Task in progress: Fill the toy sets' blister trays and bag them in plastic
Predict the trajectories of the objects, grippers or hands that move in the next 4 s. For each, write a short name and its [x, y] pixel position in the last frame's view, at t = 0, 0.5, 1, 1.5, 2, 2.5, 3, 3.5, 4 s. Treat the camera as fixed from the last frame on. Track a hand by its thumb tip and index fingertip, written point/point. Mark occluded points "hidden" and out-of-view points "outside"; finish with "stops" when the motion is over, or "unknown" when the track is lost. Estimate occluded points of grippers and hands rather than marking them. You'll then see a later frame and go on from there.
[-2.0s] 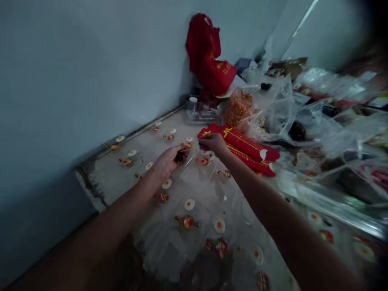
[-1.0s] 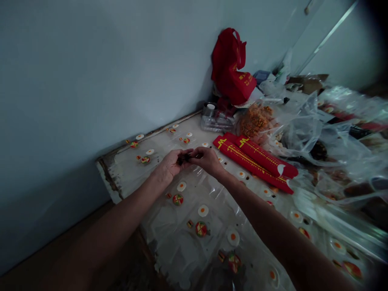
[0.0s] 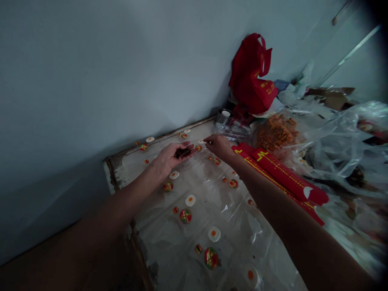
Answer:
bunch of small dark brown toy pieces: [182, 152] [180, 153] [158, 144] [154, 165] [117, 161] [124, 164] [133, 163] [133, 173] [147, 178]
left hand: [186, 150]/[189, 142] [182, 149]/[185, 142] [157, 137]/[163, 134] [160, 156]/[159, 151] [120, 154]/[120, 148] [120, 154]/[129, 149] [133, 153]/[137, 149] [131, 158]/[142, 156] [148, 163]/[154, 162]
right hand: [207, 145]/[202, 142] [195, 143]/[195, 144] [193, 133]/[191, 133] [164, 170]/[156, 173] [152, 144]/[155, 144] [142, 143]/[146, 145] [151, 154]/[152, 148] [163, 161]/[167, 163] [156, 173]/[156, 169]

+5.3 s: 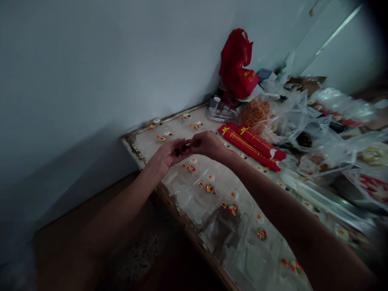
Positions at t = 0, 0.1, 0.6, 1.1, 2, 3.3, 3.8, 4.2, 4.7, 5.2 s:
bunch of small dark brown toy pieces: [179, 152] [180, 153] [178, 161] [195, 165] [204, 178] [226, 189] [252, 195] [256, 200] [281, 211] [290, 218]
right hand: [193, 151]/[191, 149] [198, 153]/[197, 151] [202, 158]/[201, 157] [212, 166]/[210, 165] [233, 173]/[234, 171] [246, 194]/[248, 195] [278, 210]/[280, 208] [274, 215]/[276, 220] [331, 249]/[328, 248] [312, 247]/[314, 252]

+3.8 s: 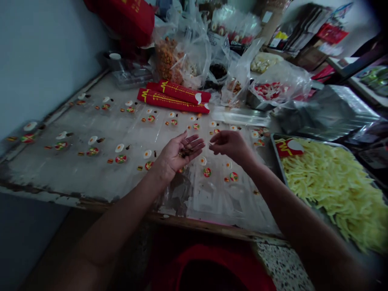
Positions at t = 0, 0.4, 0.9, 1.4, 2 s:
bunch of small dark brown toy pieces: [185, 151] [190, 153] [210, 149] [216, 151] [228, 161]
left hand: [186, 132]/[198, 135] [187, 128]/[201, 135] [212, 128]/[223, 134] [215, 123]/[231, 130] [237, 145]/[243, 147]
right hand: [207, 150]/[209, 147] [208, 154]/[212, 157] [243, 154]/[243, 155] [236, 160]/[239, 162] [279, 171]/[274, 167]

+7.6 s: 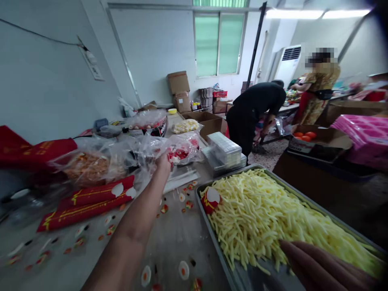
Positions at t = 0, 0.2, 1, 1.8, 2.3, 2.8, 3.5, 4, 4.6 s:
bunch of red and white toy bottles: hidden [168, 168] outside [136, 256] [141, 263] [131, 241] [123, 249] [114, 251] [106, 242]

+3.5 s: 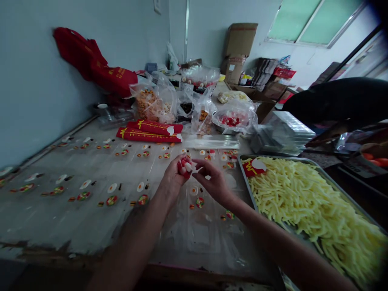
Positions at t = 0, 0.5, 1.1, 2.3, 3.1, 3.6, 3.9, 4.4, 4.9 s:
bunch of red and white toy bottles: [186, 166] [177, 165] [170, 157] [151, 165] [130, 159] [128, 164] [134, 171] [108, 164] [101, 165]
left hand: [187, 155]/[183, 157] [176, 153]/[176, 156] [170, 148]/[171, 148] [151, 153]/[156, 151] [125, 148]/[134, 148] [121, 151]/[132, 151] [118, 155]/[139, 158] [102, 153]/[115, 152] [96, 155]/[104, 153]
right hand: [195, 172]/[192, 164] [203, 156]/[203, 155] [188, 160]/[180, 153] [152, 151]/[155, 155] [154, 148]/[157, 146] [118, 158]/[125, 158] [119, 166]/[120, 164] [130, 143]/[133, 144] [104, 159]/[109, 158]

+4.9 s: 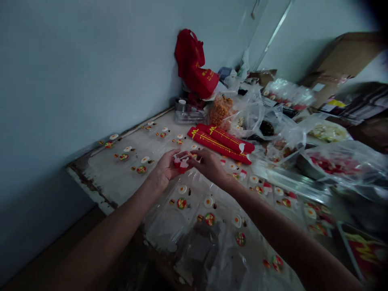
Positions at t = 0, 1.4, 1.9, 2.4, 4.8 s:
bunch of red and white toy bottles: [182, 162] [163, 151] [143, 147] hidden hidden
left hand: [182, 152]/[188, 151] [162, 149]/[165, 139] [144, 140]/[147, 135] [138, 135]/[153, 137] [259, 106]/[261, 101]
right hand: [190, 159]/[190, 158] [169, 145]/[170, 148] [172, 135]/[173, 135] [145, 151]/[145, 151] unknown

